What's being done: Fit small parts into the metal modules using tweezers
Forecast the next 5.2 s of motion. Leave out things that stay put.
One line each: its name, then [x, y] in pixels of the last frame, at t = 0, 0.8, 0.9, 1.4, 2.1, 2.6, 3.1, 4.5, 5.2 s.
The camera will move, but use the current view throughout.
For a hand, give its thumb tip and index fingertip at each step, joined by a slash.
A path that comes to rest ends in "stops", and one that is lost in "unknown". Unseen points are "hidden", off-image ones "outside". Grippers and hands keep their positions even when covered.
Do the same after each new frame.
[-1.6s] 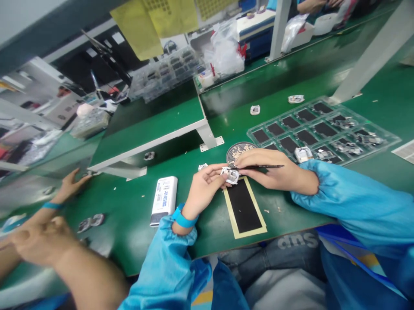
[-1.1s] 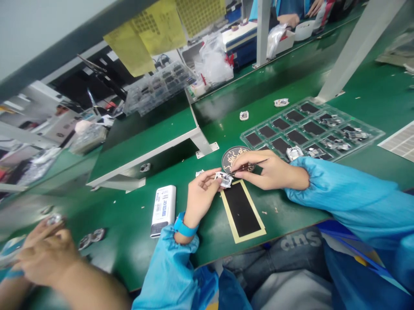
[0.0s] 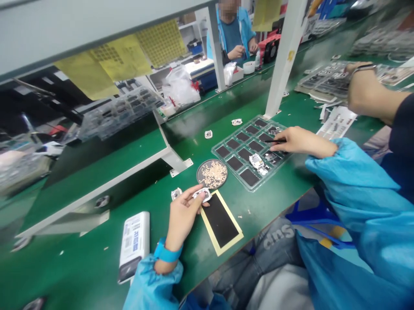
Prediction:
black tweezers: [276, 140] [207, 167] [209, 175] [208, 174] [208, 176] [208, 176] [209, 174] [208, 177] [209, 179]
small white and metal module: [202, 195] [193, 197] [192, 195] stops
left hand: [205, 193]/[202, 185] [190, 189]/[198, 184] [190, 190]/[195, 183] [201, 203]/[196, 181] [204, 196]/[196, 181] [201, 196]/[194, 181] [200, 196]/[192, 181] [200, 197]/[194, 182] [200, 195]/[196, 184]
right hand: [271, 148]/[274, 145] [199, 186]/[200, 182] [198, 188]/[200, 186] [201, 189]/[206, 193] [200, 190]/[209, 195] [200, 190]/[209, 194] [199, 192]/[204, 185] [199, 192]/[198, 182] [199, 194]/[198, 187]

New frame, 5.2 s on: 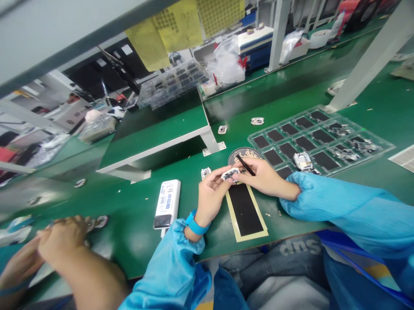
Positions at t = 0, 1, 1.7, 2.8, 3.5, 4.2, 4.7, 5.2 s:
black tweezers: [246, 165] [246, 160] [245, 175] [252, 157] [247, 164] [246, 166] [247, 164] [256, 160]
small white and metal module: [230, 174] [231, 174] [232, 176] hidden [178, 156] stops
small white and metal module: [222, 129] [222, 129] [222, 129] [196, 139] [227, 187] [226, 192] [227, 193] [229, 188]
left hand: [234, 179]/[231, 167] [232, 176]/[232, 167] [232, 180]/[236, 171] [201, 144]/[195, 140] [227, 181]/[233, 177] [240, 199]/[236, 190] [239, 203]/[234, 191] [237, 181]/[233, 177]
right hand: [233, 178]/[232, 170] [236, 177]/[233, 163] [239, 179]/[232, 176] [244, 164]/[247, 169] [238, 177]/[240, 175] [238, 176]/[239, 175] [238, 173]/[239, 172] [243, 170]/[243, 169]

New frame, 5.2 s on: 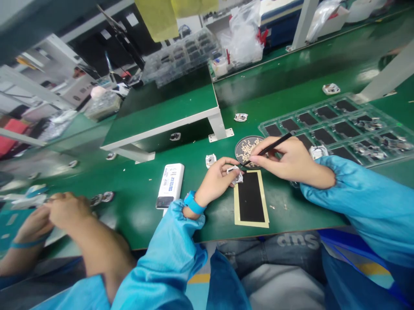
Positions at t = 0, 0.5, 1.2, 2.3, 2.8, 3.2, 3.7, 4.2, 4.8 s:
black tweezers: [268, 148] [269, 150] [263, 174] [265, 168] [268, 163] [266, 165] [269, 159] [273, 143] [268, 156]
small white and metal module: [235, 175] [235, 174] [239, 170] [244, 172] [243, 172] [243, 172] [243, 172] [232, 170] [233, 169]
left hand: [244, 170]/[239, 165] [239, 170]/[239, 165] [243, 176]/[244, 158] [246, 178]/[253, 161] [244, 176]/[253, 160] [246, 174]/[254, 160] [243, 173]/[252, 160] [241, 165]/[234, 161] [240, 164]/[234, 159]
right hand: [252, 158]/[252, 157] [253, 161]/[254, 158] [255, 193]/[252, 191] [259, 194]/[258, 188] [260, 179]/[263, 176] [261, 194]/[259, 188] [264, 171]/[265, 170] [255, 156]/[257, 153] [251, 164]/[249, 161]

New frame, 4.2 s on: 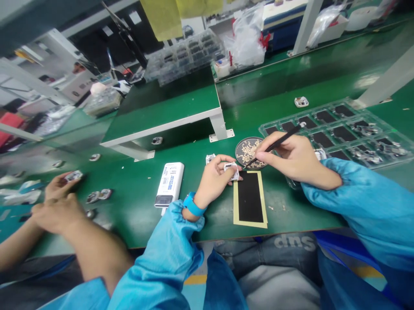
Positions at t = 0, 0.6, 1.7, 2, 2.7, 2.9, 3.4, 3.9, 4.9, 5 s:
black tweezers: [274, 145] [269, 157] [267, 165] [272, 158] [269, 147] [311, 111] [348, 164] [345, 158] [262, 154] [261, 155]
small white and metal module: [232, 171] [234, 169] [233, 167] [233, 166] [234, 166] [228, 162] [238, 172] [239, 174] [236, 163] [239, 162]
small screen with circuit board: hidden hidden hidden hidden hidden hidden [322, 171] [322, 167] [244, 165] [243, 164]
left hand: [241, 166]/[234, 162] [240, 165]/[235, 160] [236, 160]/[237, 154] [233, 160]/[236, 152] [233, 160]/[235, 152] [235, 165]/[228, 153] [242, 168]/[238, 164] [243, 167]/[240, 167] [234, 168]/[237, 152] [236, 173]/[239, 152]
right hand: [256, 157]/[258, 153] [251, 165]/[250, 162] [251, 169]/[245, 164] [252, 167]/[249, 162] [256, 161]/[256, 157] [313, 101]/[296, 119] [332, 166]/[333, 163] [326, 169]/[339, 171] [250, 168]/[250, 168] [248, 167]/[251, 172]

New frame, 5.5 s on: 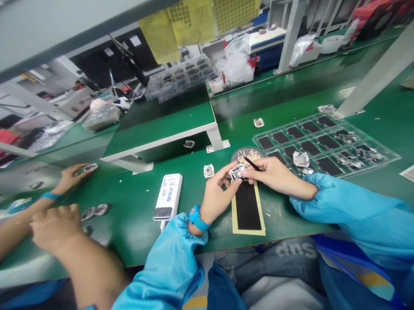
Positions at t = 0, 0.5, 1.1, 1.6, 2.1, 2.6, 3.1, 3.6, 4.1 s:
black tweezers: [253, 164] [254, 165] [252, 166] [261, 149] [267, 173] [266, 170] [258, 166] [256, 168] [259, 164]
small white and metal module: [237, 172] [240, 173] [238, 172] [235, 174] [228, 177] [230, 176] [232, 177] [234, 176] [237, 178]
left hand: [240, 180]/[237, 163] [241, 179]/[239, 164] [240, 177]/[238, 165] [237, 172]/[235, 169] [235, 172]/[234, 169] [237, 173]/[236, 169] [238, 175]/[237, 170] [242, 179]/[240, 170] [240, 179]/[243, 172]
right hand: [243, 173]/[246, 180] [242, 176]/[243, 168] [241, 176]/[239, 173] [256, 158]/[250, 165] [255, 182]/[249, 179] [253, 179]/[249, 178] [244, 176]/[245, 169] [240, 180]/[247, 178] [246, 172]/[245, 170]

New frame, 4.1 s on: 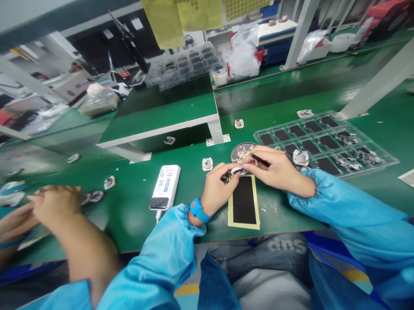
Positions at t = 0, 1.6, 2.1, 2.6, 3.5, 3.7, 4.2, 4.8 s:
black tweezers: [259, 159] [261, 153] [271, 148] [279, 138] [256, 157] [258, 156] [267, 149] [261, 154]
small white and metal module: [237, 171] [239, 172] [196, 155] [191, 130] stops
small white and metal module: [169, 140] [169, 140] [169, 140] [192, 151] [244, 175] [244, 175] [236, 168] [238, 174]
left hand: [238, 173]/[242, 166] [238, 173]/[240, 166] [199, 155]/[201, 151] [177, 141]/[170, 142] [246, 189]/[237, 179] [246, 191]/[236, 179] [243, 183]/[233, 168] [240, 188]/[234, 174]
right hand: [246, 166]/[245, 164] [248, 160]/[249, 156] [261, 150]/[258, 158] [263, 143]/[262, 159] [246, 163]/[248, 162] [246, 162]/[248, 161] [252, 157]/[255, 157] [250, 160]/[251, 159]

